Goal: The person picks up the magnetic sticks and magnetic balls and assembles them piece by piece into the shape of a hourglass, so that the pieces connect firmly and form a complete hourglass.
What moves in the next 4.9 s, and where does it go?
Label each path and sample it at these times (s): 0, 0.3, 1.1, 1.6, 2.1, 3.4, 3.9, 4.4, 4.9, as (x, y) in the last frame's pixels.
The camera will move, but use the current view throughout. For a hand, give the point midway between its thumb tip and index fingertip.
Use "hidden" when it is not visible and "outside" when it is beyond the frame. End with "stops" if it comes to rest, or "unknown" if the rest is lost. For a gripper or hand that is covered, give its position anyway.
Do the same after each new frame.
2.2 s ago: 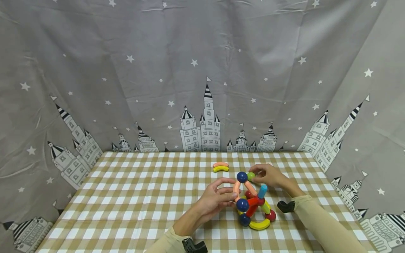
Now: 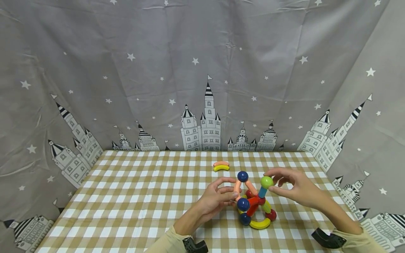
green magnetic ball: (267, 182) (267, 182) (266, 182) (267, 182) (267, 182) (236, 177) (218, 174) (207, 171) (200, 169)
multicolored magnetic stick-and-ball structure: (256, 202) (256, 202) (256, 203) (255, 202) (255, 202) (229, 198) (213, 194) (203, 192) (197, 191)
left hand: (229, 185) (229, 186) (229, 185) (229, 186) (229, 186) (203, 183) (187, 180) (177, 179) (170, 178)
right hand: (259, 181) (258, 181) (258, 183) (257, 198) (255, 201) (228, 195) (213, 192) (203, 190) (196, 188)

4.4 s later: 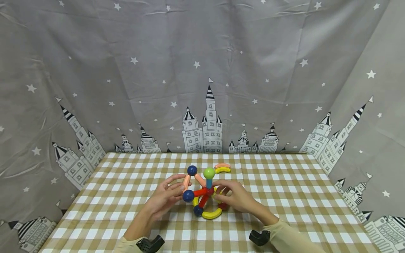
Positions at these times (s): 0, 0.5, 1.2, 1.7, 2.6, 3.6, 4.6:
yellow curved magnetic stick: (223, 169) (223, 169) (223, 169) (222, 169) (223, 173) (227, 179) (228, 175)
right hand: (204, 192) (198, 190) (210, 173) (216, 168) (216, 174) (217, 179) (217, 172)

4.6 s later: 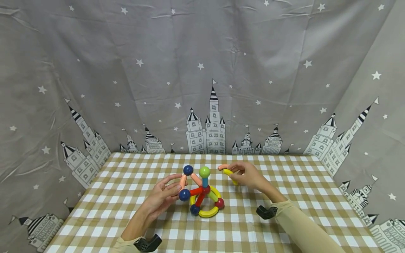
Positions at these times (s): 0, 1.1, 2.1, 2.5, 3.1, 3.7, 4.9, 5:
yellow curved magnetic stick: (231, 175) (208, 156) (205, 162) stops
right hand: (220, 173) (197, 153) (194, 158) (193, 159) (193, 161) (193, 161) (211, 158) (212, 159)

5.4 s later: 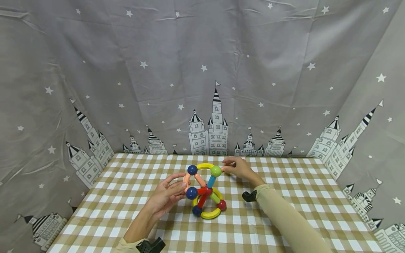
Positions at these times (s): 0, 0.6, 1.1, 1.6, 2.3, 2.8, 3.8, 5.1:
pink curved magnetic stick: (227, 169) (227, 170) (231, 170) (233, 170) (238, 172) (237, 179) (227, 183) (213, 188)
right hand: (215, 165) (217, 169) (218, 166) (220, 164) (226, 168) (225, 172) (216, 177) (206, 182)

